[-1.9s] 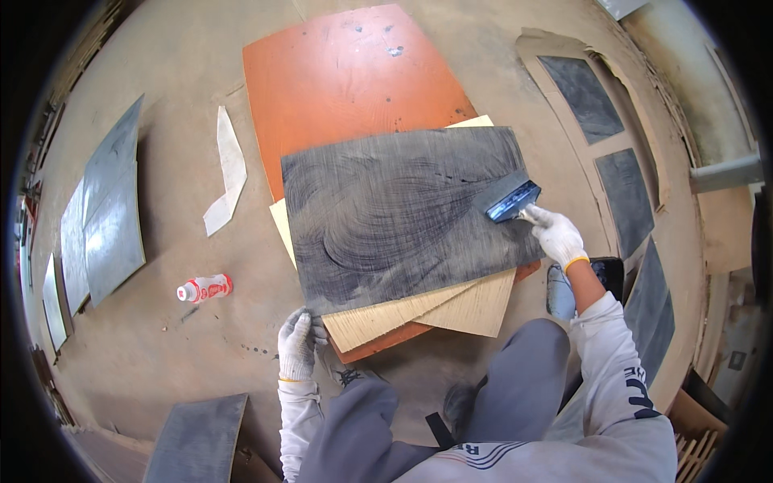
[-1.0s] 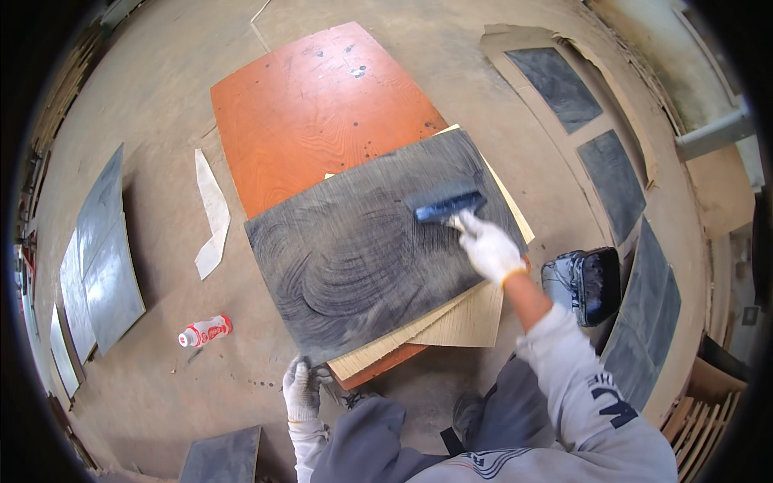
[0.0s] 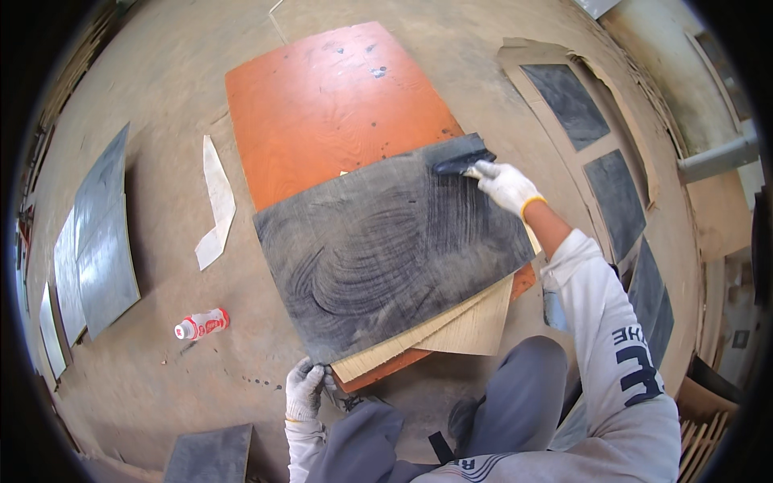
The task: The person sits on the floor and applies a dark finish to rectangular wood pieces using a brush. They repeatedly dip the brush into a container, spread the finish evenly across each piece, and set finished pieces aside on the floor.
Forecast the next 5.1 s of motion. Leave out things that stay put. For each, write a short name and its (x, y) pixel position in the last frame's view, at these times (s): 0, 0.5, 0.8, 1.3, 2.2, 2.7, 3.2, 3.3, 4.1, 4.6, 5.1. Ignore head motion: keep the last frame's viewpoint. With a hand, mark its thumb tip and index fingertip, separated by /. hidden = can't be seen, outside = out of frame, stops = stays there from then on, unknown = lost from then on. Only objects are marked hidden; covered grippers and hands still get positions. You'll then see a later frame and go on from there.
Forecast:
wide paint brush with wooden handle: (465, 164) (486, 201) (360, 236) (521, 216) (547, 250) (446, 264) (429, 235) (435, 238) (467, 213) (416, 236) (423, 238)
dark-stained rectangular wood sheet: (389, 245) (387, 246) (383, 247) (370, 222) (304, 77) (319, 77) stops
left hand: (318, 369)/(321, 360) (320, 368)/(324, 360) (312, 366)/(317, 359) (251, 322)/(260, 315) (225, 153)/(227, 154) (261, 243)/(256, 229) (309, 305)/(299, 285) (312, 311)/(300, 292) (318, 315)/(308, 293) (317, 315)/(307, 294) unknown
right hand: (477, 188)/(474, 171) (505, 221)/(500, 201) (403, 242)/(383, 233) (521, 259)/(518, 247) (554, 295)/(564, 276) (470, 303)/(477, 285) (442, 281)/(431, 268) (444, 282)/(431, 270) (461, 255)/(447, 255) (421, 280)/(399, 281) (432, 279)/(408, 282)

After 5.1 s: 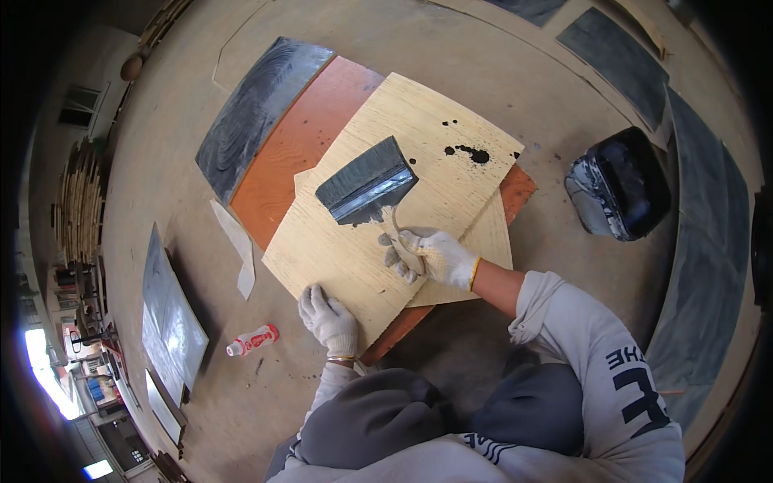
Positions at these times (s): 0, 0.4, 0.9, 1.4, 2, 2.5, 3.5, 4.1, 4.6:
wide paint brush with wooden handle: (376, 196) (347, 207) (337, 217) (452, 187) (399, 226) (440, 161) (471, 200) (392, 137) (368, 127)
right hand: (401, 231)/(383, 243) (384, 235)/(385, 230) (381, 238)/(388, 228) (497, 216)/(495, 194) (441, 228)/(422, 214) (467, 191)/(449, 175) (499, 225)/(492, 199) (412, 141)/(415, 133) (381, 136)/(388, 132)

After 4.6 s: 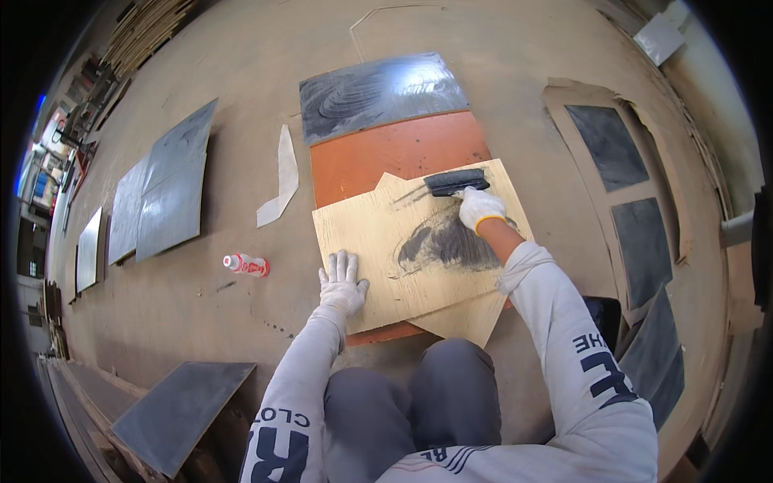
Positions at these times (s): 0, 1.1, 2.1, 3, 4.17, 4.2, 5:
wide paint brush with wooden handle: (459, 186) (593, 327) (586, 326) (587, 331) (476, 223) (467, 218) (385, 283)
left hand: (366, 282)/(351, 254) (356, 284)/(343, 255) (348, 289)/(337, 259) unknown
right hand: (464, 199)/(467, 199) (604, 357)/(602, 356) (596, 341)/(594, 344) (599, 348)/(593, 344) (512, 253)/(493, 250) (497, 248)/(481, 244) (420, 297)/(406, 284)

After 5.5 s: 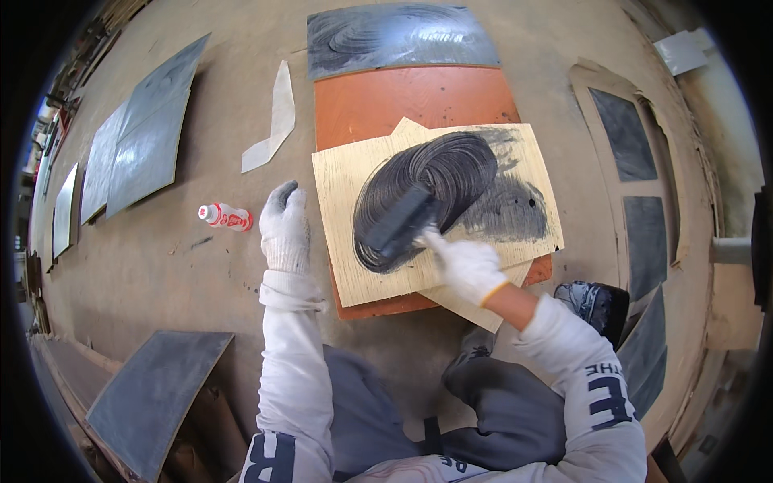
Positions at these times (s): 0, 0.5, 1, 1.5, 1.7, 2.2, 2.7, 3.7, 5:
wide paint brush with wooden handle: (408, 225) (446, 250) (489, 271) (478, 163) (519, 180) (546, 231) (469, 245) (459, 171) (364, 155)
left hand: (302, 189)/(297, 180) (317, 200)/(311, 192) (335, 193)/(327, 186) (332, 196)/(322, 187) (316, 200)/(306, 189) (316, 203)/(309, 192) (319, 185)/(307, 177) (294, 197)/(282, 185) (262, 182)/(252, 175)
right hand: (454, 242)/(442, 224) (475, 285)/(468, 258) (506, 308)/(506, 283) (501, 194)/(497, 181) (531, 203)/(531, 188) (556, 256)/(557, 238) (493, 274)/(489, 248) (474, 199)/(472, 183) (368, 176)/(374, 169)

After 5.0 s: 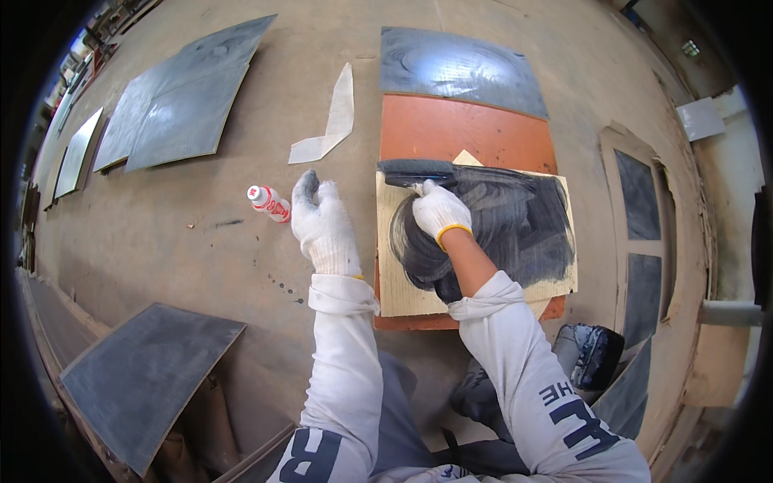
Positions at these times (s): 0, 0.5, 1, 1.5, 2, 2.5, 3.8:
wide paint brush with wooden handle: (417, 178) (524, 185) (553, 191) (544, 191) (550, 202) (522, 232) (401, 227)
left hand: (326, 181)/(313, 172) (310, 189)/(296, 177) (331, 189)/(316, 175) (335, 189)/(321, 174) (345, 188)/(330, 174) (342, 187)/(326, 175) (275, 204)/(258, 195)
right hand: (419, 197)/(422, 192) (535, 202)/(533, 193) (560, 214)/(558, 195) (556, 215)/(555, 194) (559, 225)/(560, 206) (536, 267)/(536, 243) (440, 225)/(425, 222)

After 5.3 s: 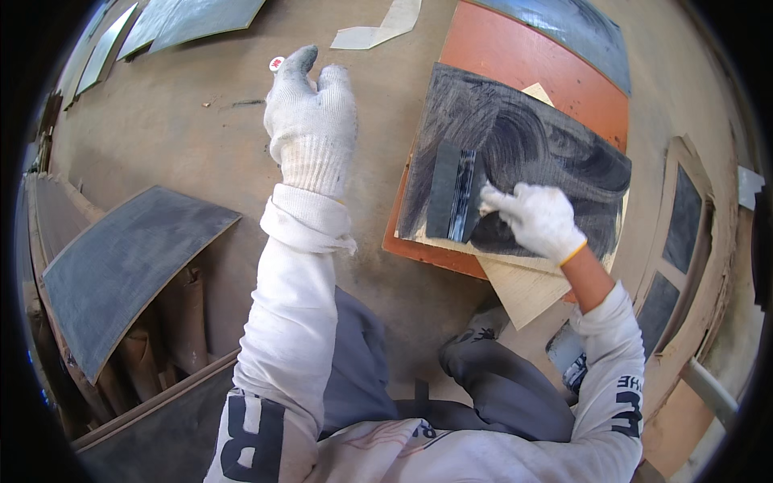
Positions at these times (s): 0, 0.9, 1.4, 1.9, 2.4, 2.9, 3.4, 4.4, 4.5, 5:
wide paint brush with wooden handle: (461, 193) (505, 193) (509, 225) (462, 217) (480, 226) (484, 231) (568, 250) (573, 256) (588, 254) (593, 255)
left hand: (327, 68)/(309, 54) (330, 66)/(312, 51) (327, 65)/(311, 50) (322, 65)/(305, 49) (350, 63)/(333, 47) (352, 66)/(333, 49) (453, 110)/(449, 89) (598, 230)/(590, 226) (611, 231)/(603, 229) (619, 234)/(609, 233)
right hand: (510, 209)/(493, 191) (573, 180)/(569, 169) (538, 181)/(539, 172) (468, 171)/(471, 158) (484, 177)/(489, 163) (492, 185)/(496, 173) (589, 218)/(588, 205) (562, 363)/(569, 351) (564, 363)/(571, 350) (569, 350)/(575, 337)

